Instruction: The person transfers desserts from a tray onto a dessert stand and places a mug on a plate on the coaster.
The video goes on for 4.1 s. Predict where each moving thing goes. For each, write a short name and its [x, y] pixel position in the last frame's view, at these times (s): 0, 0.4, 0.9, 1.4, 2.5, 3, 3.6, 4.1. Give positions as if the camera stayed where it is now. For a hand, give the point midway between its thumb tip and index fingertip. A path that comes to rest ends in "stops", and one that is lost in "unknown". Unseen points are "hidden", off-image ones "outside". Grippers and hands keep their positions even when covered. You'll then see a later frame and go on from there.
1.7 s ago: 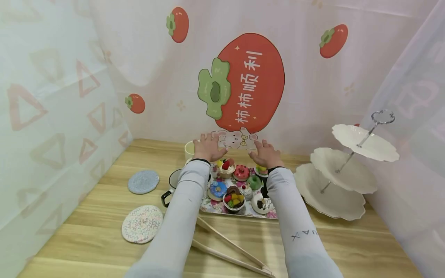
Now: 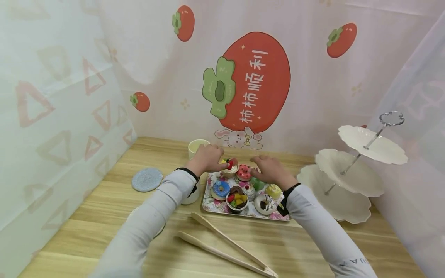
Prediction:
beige serving tongs: [227, 248] [227, 248] [227, 248] [227, 248] [227, 246] [226, 240] [226, 239] [230, 236]
left hand: [222, 159] [223, 164] [224, 181] [225, 199] [209, 216] [205, 219] [203, 217] [202, 214]
right hand: [247, 166] [244, 179] [245, 191] [246, 204] [236, 257] [237, 251] [238, 250] [240, 242]

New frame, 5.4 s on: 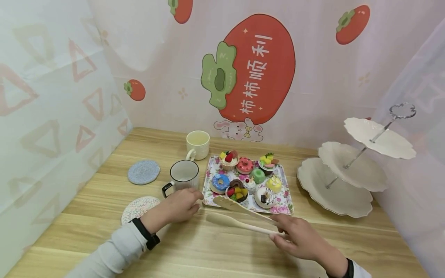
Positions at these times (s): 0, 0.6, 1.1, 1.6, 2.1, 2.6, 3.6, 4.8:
beige serving tongs: [252, 221] [260, 200] [264, 196] [264, 199] [265, 199] [266, 200] [261, 198] [284, 189]
chocolate cupcake with mixed fruit: [237, 192] [237, 192] [237, 192] [237, 192] [237, 192] [237, 192] [233, 193] [253, 180]
right hand: [267, 228] [277, 214] [281, 209] [281, 212] [283, 212] [285, 210] [279, 213] [300, 204]

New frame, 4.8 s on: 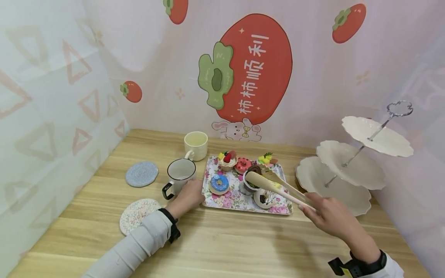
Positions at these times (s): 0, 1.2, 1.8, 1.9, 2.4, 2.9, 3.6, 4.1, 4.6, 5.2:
beige serving tongs: [283, 188] [314, 180] [331, 183] [331, 184] [335, 184] [335, 183] [334, 180] [333, 179] [332, 179] [330, 182]
chocolate cupcake with mixed fruit: [252, 181] [288, 168] [304, 169] [305, 169] [312, 170] stops
right hand: [299, 203] [330, 197] [343, 200] [344, 200] [348, 199] [348, 200] [344, 201] [341, 203] [339, 203] [338, 207]

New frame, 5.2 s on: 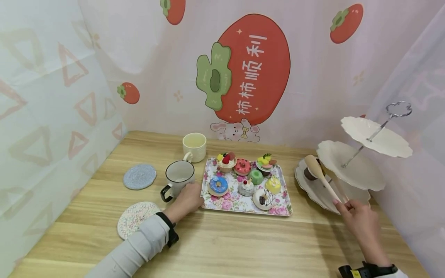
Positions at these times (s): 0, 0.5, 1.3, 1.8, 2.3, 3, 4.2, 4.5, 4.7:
beige serving tongs: [330, 183] [329, 185] [330, 184] [331, 187] [330, 189] [333, 195] [309, 187] [299, 181] [294, 178]
chocolate cupcake with mixed fruit: [314, 170] [315, 171] [315, 171] [315, 171] [315, 172] [317, 175] [319, 177] stops
right hand: [337, 208] [337, 209] [338, 209] [339, 213] [340, 216] [343, 224] [320, 216] [312, 203] [307, 197]

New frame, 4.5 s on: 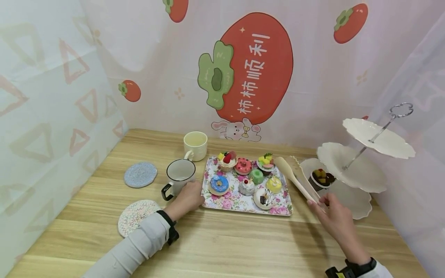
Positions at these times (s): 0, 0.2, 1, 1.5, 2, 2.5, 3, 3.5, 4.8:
beige serving tongs: [300, 181] [295, 179] [286, 172] [284, 169] [284, 170] [286, 171] [291, 170] [299, 178] [325, 191]
cupcake with yellow and green fruit: [266, 163] [266, 163] [266, 163] [266, 163] [265, 165] [266, 165] [269, 164] [275, 168] [298, 174]
right hand: [313, 204] [308, 197] [299, 186] [297, 185] [297, 186] [298, 187] [303, 189] [311, 196] [340, 215]

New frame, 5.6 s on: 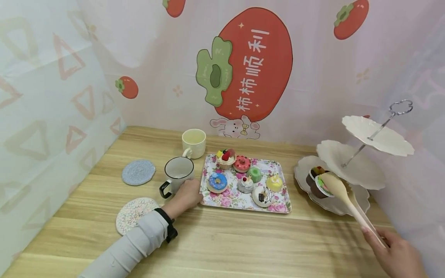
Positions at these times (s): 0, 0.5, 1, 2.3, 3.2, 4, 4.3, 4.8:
beige serving tongs: [353, 203] [358, 206] [362, 206] [363, 198] [364, 202] [368, 208] [370, 211] [360, 211]
cupcake with yellow and green fruit: [323, 186] [331, 190] [335, 190] [340, 184] stops
right hand: [368, 232] [376, 234] [379, 231] [375, 218] [375, 222] [373, 235] [375, 240] [367, 242]

